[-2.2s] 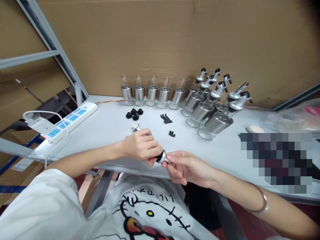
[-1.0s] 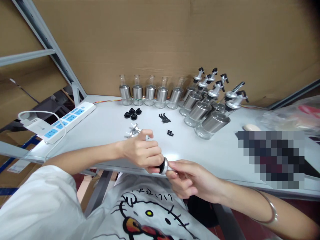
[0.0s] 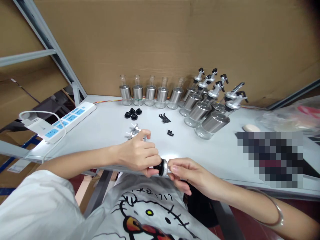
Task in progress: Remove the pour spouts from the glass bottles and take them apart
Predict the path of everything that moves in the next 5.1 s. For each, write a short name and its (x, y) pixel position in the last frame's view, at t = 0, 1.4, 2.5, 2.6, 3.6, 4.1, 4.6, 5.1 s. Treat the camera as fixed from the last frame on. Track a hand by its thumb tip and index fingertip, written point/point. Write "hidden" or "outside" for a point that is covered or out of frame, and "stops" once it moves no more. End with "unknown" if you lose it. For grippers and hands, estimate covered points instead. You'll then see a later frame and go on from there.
silver metal spout: (166, 168) (158, 157) (144, 145) (144, 144) hidden hidden hidden hidden
black rubber stopper: (160, 167) (140, 115) (140, 115) (140, 114) hidden hidden hidden hidden
pile of silver spouts: (133, 132) (133, 132) (133, 132) (133, 132) (142, 137) (143, 137) stops
left hand: (161, 173)/(152, 161) (139, 116)/(138, 114) (141, 115)/(141, 112) (141, 115)/(143, 112) (144, 148)/(150, 130) (143, 143)/(148, 133) (142, 139)/(146, 131) (143, 141)/(149, 130)
right hand: (169, 167)/(174, 181) (163, 159)/(158, 157) (150, 144)/(151, 145) (150, 143)/(151, 145) (152, 141)/(150, 141) (151, 142)/(149, 141) (153, 142)/(150, 140) (171, 88)/(174, 75)

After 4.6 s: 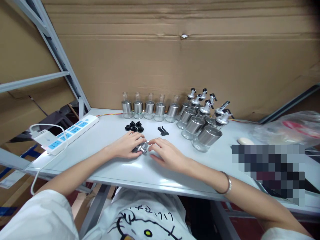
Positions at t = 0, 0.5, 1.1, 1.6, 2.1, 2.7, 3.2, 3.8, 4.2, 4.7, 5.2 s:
glass bottle with steel sleeve: (208, 137) (208, 137) (208, 137) (208, 137) (207, 139) (163, 169) (160, 167) (163, 166) (163, 166) (163, 166) (166, 168)
silver metal spout: (223, 119) (223, 119) (223, 119) (223, 119) (224, 122) (170, 152) (164, 151) (166, 141) (166, 144) (168, 146) (172, 149)
black spout lever cap: (230, 113) (230, 113) (230, 113) (230, 113) (228, 115) (173, 144) (166, 143) (163, 129) (116, 124) (116, 124) (100, 132)
small black nozzle tip: hidden hidden hidden hidden hidden hidden hidden (160, 132) (162, 137) (164, 138) (167, 142)
left hand: (141, 152)/(146, 143) (143, 153)/(148, 143) (143, 154)/(149, 145) (150, 161)/(159, 154) (158, 183)/(169, 175) (167, 190)/(175, 160) (162, 183)/(162, 173) (164, 182)/(162, 172) (164, 183)/(166, 173) (165, 185)/(168, 170) (113, 132)/(115, 131)
right hand: (152, 155)/(149, 152) (168, 105)/(170, 95) (185, 91)/(188, 80) (217, 116)/(241, 105) (218, 124)/(232, 119) (171, 158)/(163, 147) (164, 156)/(158, 151) (171, 142)/(159, 143) (171, 146)/(161, 145) (174, 149)/(165, 148) (180, 157)/(167, 146)

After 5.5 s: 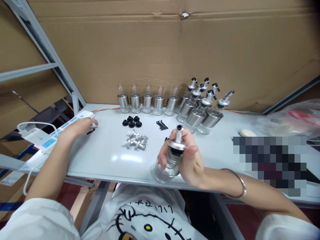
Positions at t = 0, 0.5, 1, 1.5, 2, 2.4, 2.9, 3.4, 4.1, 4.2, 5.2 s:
glass bottle with steel sleeve: (167, 166) (201, 146) (220, 140) (217, 133) (209, 132) stops
silver metal spout: (178, 141) (237, 114) (255, 114) (251, 109) (222, 118) (158, 145) (156, 151) (155, 156) (155, 157) (156, 155) (156, 160)
black spout lever cap: (91, 131) (137, 118) (155, 127) (160, 124) (160, 125) hidden hidden hidden hidden hidden hidden
small black nozzle tip: (179, 127) (247, 101) (264, 105) (264, 102) (230, 115) (157, 137) (160, 143) (161, 149) hidden hidden (171, 139)
black rubber stopper: (177, 151) (230, 123) (247, 119) (242, 113) (193, 135) (156, 152) (153, 155) (150, 159) (148, 158) (149, 157) (151, 163)
left hand: (92, 128)/(96, 127) (136, 121)/(134, 122) (154, 124)/(152, 124) (158, 122)/(154, 123) (167, 173)/(170, 166) (154, 158)/(157, 147) (156, 158)/(154, 156) (153, 156)/(148, 166) (155, 163)/(155, 156) (156, 162)/(155, 155) (157, 169)/(156, 162)
right hand: (193, 150)/(173, 145) (268, 116)/(229, 115) (266, 114)/(250, 114) (255, 112)/(249, 111) (218, 128)/(221, 117) (153, 153)/(162, 150) (162, 151)/(155, 140) (164, 147)/(158, 146) (160, 153)/(166, 158) (161, 150)/(168, 157) (173, 139)/(172, 140)

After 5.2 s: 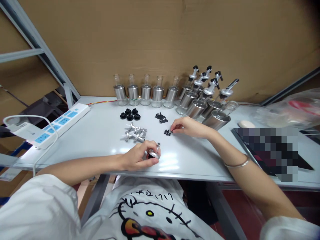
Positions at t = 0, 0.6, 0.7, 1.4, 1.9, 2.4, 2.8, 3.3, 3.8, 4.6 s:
silver metal spout: (155, 153) (157, 155) (157, 155) (157, 156) (158, 157) (156, 153) (158, 144) (161, 156) (159, 149) (159, 146)
black rubber stopper: (150, 156) (152, 158) (152, 158) (152, 159) (153, 160) (152, 156) (153, 145) (156, 158) (155, 149) (155, 145)
left hand: (157, 161)/(156, 154) (157, 163)/(156, 155) (157, 163)/(157, 155) (158, 163)/(157, 156) (159, 165)/(157, 156) (161, 161)/(154, 148) (157, 151)/(151, 142) (158, 160)/(147, 155) (157, 151)/(149, 147) (154, 150)/(147, 144)
right hand: (173, 131)/(171, 132) (176, 130)/(164, 130) (175, 130)/(164, 130) (173, 131)/(161, 135) (172, 131)/(163, 135) (157, 152)/(163, 152) (159, 144)/(169, 153) (161, 158)/(166, 164) (163, 149)/(171, 157) (163, 142)/(170, 157)

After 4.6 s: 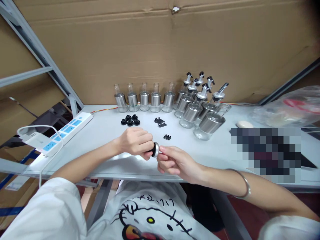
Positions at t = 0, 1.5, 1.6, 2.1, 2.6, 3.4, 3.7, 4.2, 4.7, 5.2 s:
silver metal spout: (157, 150) (145, 159) (142, 160) (131, 154) (129, 151) hidden hidden hidden hidden hidden
black rubber stopper: (153, 149) (118, 125) (119, 126) (121, 123) (121, 120) hidden hidden hidden hidden hidden
left hand: (152, 154)/(146, 148) (119, 126)/(113, 127) (120, 127)/(116, 127) (121, 125)/(121, 124) (118, 120)/(123, 118) (142, 125)/(142, 120) (141, 123)/(141, 121) (135, 117)/(139, 113) (136, 158)/(145, 132) (136, 153)/(142, 137)
right hand: (159, 146)/(167, 160) (148, 160)/(149, 160) (146, 162)/(147, 160) (143, 178)/(137, 165) (139, 181)/(132, 159) (141, 173)/(131, 155) (142, 172)/(133, 148) (143, 167)/(134, 146) (144, 175)/(134, 150) (145, 172)/(135, 152)

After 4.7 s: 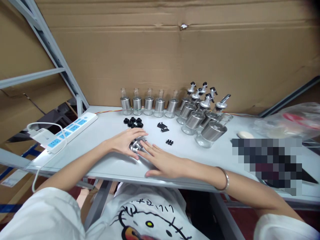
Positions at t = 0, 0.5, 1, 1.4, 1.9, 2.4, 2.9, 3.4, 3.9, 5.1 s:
glass bottle with steel sleeve: (194, 121) (194, 121) (193, 121) (193, 121) (189, 119) (171, 152) (162, 161) (164, 164) (164, 166) (163, 162)
silver pour spout with black cap: (206, 102) (206, 102) (206, 102) (204, 100) (201, 96) (191, 122) (168, 129) (170, 131) (166, 129) (180, 131)
left hand: (138, 160)/(148, 134) (139, 154)/(144, 139) (140, 145)/(147, 137) (165, 192)/(174, 191) (166, 169)/(164, 141) (159, 180)/(175, 147) (161, 185)/(170, 169) (165, 186)/(174, 176) (167, 189)/(176, 176) (163, 185)/(171, 172)
right hand: (146, 177)/(137, 151) (146, 174)/(137, 154) (174, 112)/(174, 95) (192, 107)/(194, 89) (189, 106)/(206, 72) (182, 135)/(185, 114) (168, 139)/(165, 123) (171, 136)/(162, 130) (169, 134)/(161, 132) (168, 146)/(174, 131)

